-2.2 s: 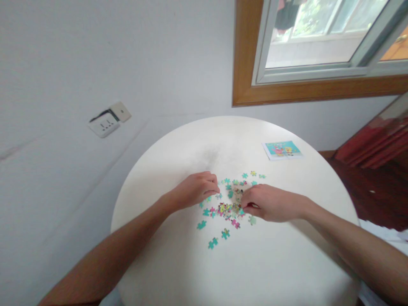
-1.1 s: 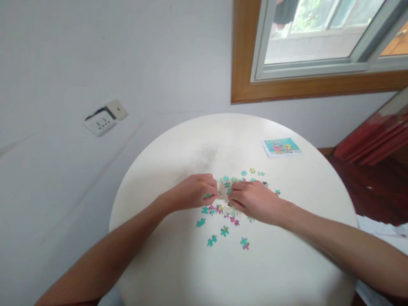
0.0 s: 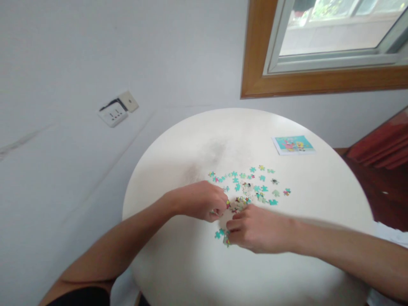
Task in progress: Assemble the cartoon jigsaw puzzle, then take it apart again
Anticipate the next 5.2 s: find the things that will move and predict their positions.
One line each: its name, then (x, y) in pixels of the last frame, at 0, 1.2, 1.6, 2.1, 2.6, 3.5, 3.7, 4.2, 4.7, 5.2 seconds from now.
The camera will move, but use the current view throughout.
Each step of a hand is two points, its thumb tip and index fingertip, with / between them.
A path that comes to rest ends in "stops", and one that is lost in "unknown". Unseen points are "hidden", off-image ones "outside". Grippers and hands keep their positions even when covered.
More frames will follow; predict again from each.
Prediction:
yellow-green jigsaw piece: (227, 241) (236, 252) stops
left hand: (216, 211)/(211, 215) (225, 193)/(224, 195) (222, 196)/(220, 196) (241, 209)/(244, 206) (241, 197)/(239, 202) (230, 179)/(227, 180) (240, 190)/(245, 186) (244, 192)/(244, 192) (206, 183)/(204, 185) (217, 176)/(209, 180)
right hand: (234, 241)/(240, 246) (237, 207)/(239, 212) (269, 221)/(269, 228) (258, 211)/(261, 213) (258, 203)/(257, 200) (277, 216)/(277, 215) (266, 199)/(265, 196) (264, 201)/(263, 199) (266, 194)/(265, 194) (249, 187)/(247, 185)

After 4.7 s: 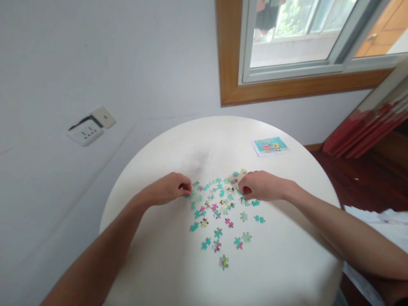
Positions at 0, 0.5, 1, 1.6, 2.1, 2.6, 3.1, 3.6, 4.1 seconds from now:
left hand: (191, 194)/(189, 197) (201, 186)/(194, 190) (222, 191)/(227, 192) (216, 184)/(215, 185) (185, 182)/(183, 184) (169, 196)/(168, 197) (187, 176)/(181, 180) (191, 171)/(188, 175) (240, 234)/(248, 213)
right hand: (249, 197)/(249, 197) (233, 192)/(231, 191) (248, 172)/(248, 174) (256, 172)/(253, 173) (264, 178)/(262, 179) (256, 193)/(256, 192) (245, 200)/(245, 205) (236, 186)/(234, 192) (235, 186)/(235, 191)

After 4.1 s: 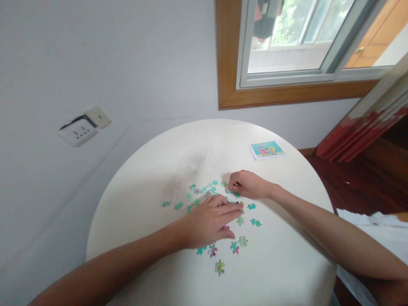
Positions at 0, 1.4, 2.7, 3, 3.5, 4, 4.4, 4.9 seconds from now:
pile of colorful jigsaw pieces: (221, 209) (224, 210) (220, 219) (221, 219) (227, 226) (224, 220) stops
yellow-green jigsaw piece: (219, 267) (219, 267) (219, 267) (219, 267) (229, 256) stops
left hand: (236, 238)/(245, 216) (222, 210)/(230, 197) (201, 197)/(207, 182) (205, 238)/(208, 198) (230, 270)/(228, 208) (204, 211)/(204, 186) (200, 175)/(200, 163) (201, 174)/(203, 165)
right hand: (232, 190)/(232, 195) (247, 190)/(246, 192) (222, 202)/(209, 189) (239, 213)/(225, 190) (239, 260)/(220, 207) (243, 195)/(236, 181) (239, 164)/(230, 163) (231, 167)/(223, 163)

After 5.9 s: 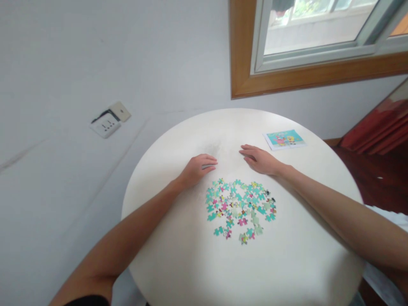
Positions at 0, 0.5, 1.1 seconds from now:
left hand: (216, 167)/(218, 165) (216, 176)/(216, 180) (216, 187)/(214, 190)

